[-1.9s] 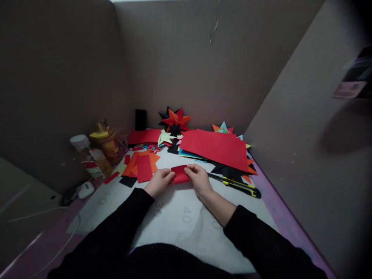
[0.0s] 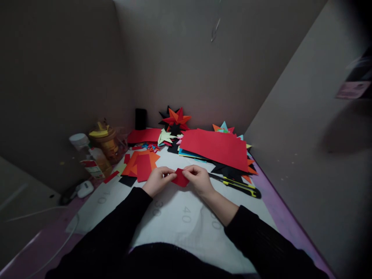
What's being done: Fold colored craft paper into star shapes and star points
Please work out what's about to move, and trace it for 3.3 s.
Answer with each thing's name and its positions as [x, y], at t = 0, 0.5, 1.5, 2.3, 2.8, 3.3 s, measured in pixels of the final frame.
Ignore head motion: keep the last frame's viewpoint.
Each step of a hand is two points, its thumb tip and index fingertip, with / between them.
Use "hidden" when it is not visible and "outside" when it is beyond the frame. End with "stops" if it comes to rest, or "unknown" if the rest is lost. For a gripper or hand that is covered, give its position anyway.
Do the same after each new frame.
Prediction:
left hand: [176, 175]/[177, 176] [176, 175]/[178, 176] [177, 176]/[178, 180] [177, 175]/[178, 181] [179, 178]/[176, 182] [176, 169]/[169, 175]
right hand: [184, 172]/[185, 174] [185, 171]/[185, 174] [186, 169]/[186, 173] [186, 169]/[188, 170] [181, 174]/[184, 167] [186, 168]/[191, 163]

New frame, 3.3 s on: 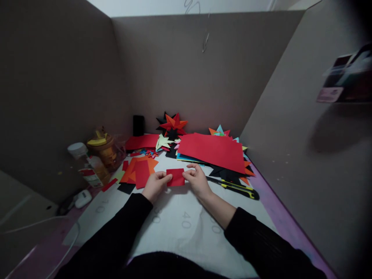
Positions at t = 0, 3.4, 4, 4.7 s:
small red folded paper: [176, 177] [184, 172] [171, 175] [172, 174]
black and yellow utility knife: [233, 187] [233, 187] [237, 187] [222, 164]
left hand: [173, 174]/[167, 181] [176, 177]/[173, 166] [174, 171]/[171, 169] [170, 176]/[170, 163]
right hand: [184, 173]/[189, 167] [189, 169]/[190, 176] [204, 174]/[199, 172] [221, 163]/[218, 159]

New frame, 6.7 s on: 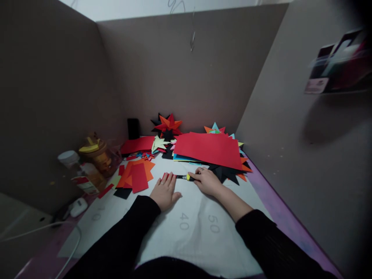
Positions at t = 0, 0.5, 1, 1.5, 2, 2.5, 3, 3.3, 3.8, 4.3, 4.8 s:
small red folded paper: [169, 178] [168, 178] [167, 178] [170, 181] [169, 179] [167, 178] [164, 175] [163, 174] [163, 173] [169, 173] [168, 173]
black and yellow utility knife: [191, 178] [188, 176] [184, 174] [194, 170] [206, 172] stops
left hand: [179, 193]/[175, 177] [180, 194]/[176, 177] [180, 193]/[175, 177] [167, 177]/[166, 169] [166, 186]/[163, 176] [164, 178]/[162, 174] [161, 175]/[157, 174] [160, 173]/[156, 173] [162, 174]/[159, 173] [165, 174]/[162, 174] [165, 175]/[163, 174]
right hand: [195, 180]/[188, 173] [192, 179]/[185, 172] [187, 177]/[180, 170] [198, 173]/[194, 165] [171, 182]/[171, 171] [174, 174]/[172, 172] [172, 176]/[167, 169] [171, 176]/[168, 168] [169, 179]/[167, 175] [171, 175]/[172, 172] [172, 173]/[170, 166]

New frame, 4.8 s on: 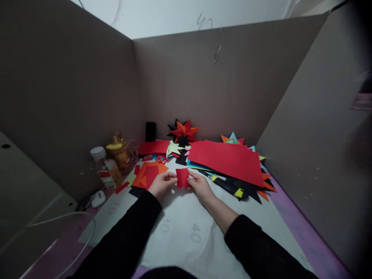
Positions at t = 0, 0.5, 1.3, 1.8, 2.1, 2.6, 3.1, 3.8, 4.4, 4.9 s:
small red folded paper: [183, 178] [182, 180] [181, 180] [181, 180] [181, 180] [180, 181] [187, 178] [176, 173] [178, 180] [182, 178]
small red paper square: hidden hidden hidden hidden hidden [177, 183] [160, 174] hidden hidden hidden
left hand: [179, 179]/[177, 178] [183, 181]/[179, 175] [183, 183]/[182, 176] [183, 182]/[182, 174] [184, 184]/[184, 175] [179, 181]/[179, 177] [160, 171]/[158, 162] [174, 176]/[170, 174] [177, 178]/[172, 179] [178, 176]/[173, 174]
right hand: [186, 179]/[184, 171] [183, 182]/[184, 179] [184, 184]/[179, 180] [182, 183]/[179, 178] [184, 180]/[181, 178] [184, 181]/[181, 179] [189, 176]/[188, 172] [191, 178]/[190, 171] [186, 184]/[182, 182] [187, 179]/[189, 182]

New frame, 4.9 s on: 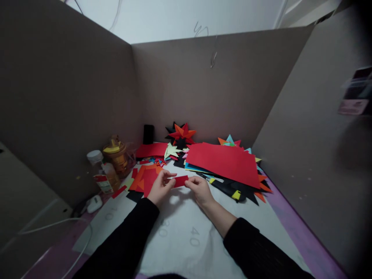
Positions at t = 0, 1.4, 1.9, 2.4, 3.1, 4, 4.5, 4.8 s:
left hand: [176, 179]/[172, 177] [180, 184]/[172, 188] [180, 184]/[172, 188] [180, 184]/[173, 188] [180, 185]/[173, 188] [177, 181]/[174, 186] stops
right hand: [185, 182]/[187, 185] [186, 181]/[190, 184] [186, 181]/[191, 180] stops

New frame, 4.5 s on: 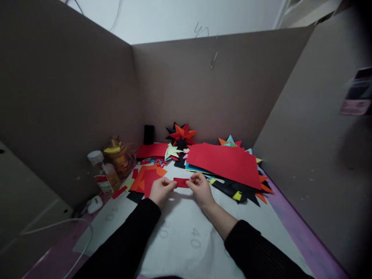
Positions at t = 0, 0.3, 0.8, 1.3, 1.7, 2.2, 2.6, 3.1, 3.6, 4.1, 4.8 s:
small red folded paper: [181, 183] [181, 183] [181, 186] [182, 187] [182, 187] [182, 182] [181, 183] [180, 183] [171, 187] [178, 185] [180, 183]
left hand: [178, 182]/[173, 187] [178, 181]/[172, 186] [178, 185]/[177, 186] [178, 186]/[179, 188] [178, 186]/[179, 188] [177, 181]/[178, 186] [179, 185]/[178, 190] [177, 184]/[176, 190] [170, 176]/[169, 181] [176, 178]/[176, 183] [180, 183]/[178, 187]
right hand: [187, 181]/[192, 178] [187, 181]/[192, 179] [187, 184]/[190, 181] [187, 184]/[188, 182] [187, 185]/[187, 183] [178, 186]/[180, 183] [183, 182]/[188, 189] [183, 183]/[184, 187] [180, 192]/[181, 197] [182, 183]/[185, 180] [185, 183]/[186, 181]

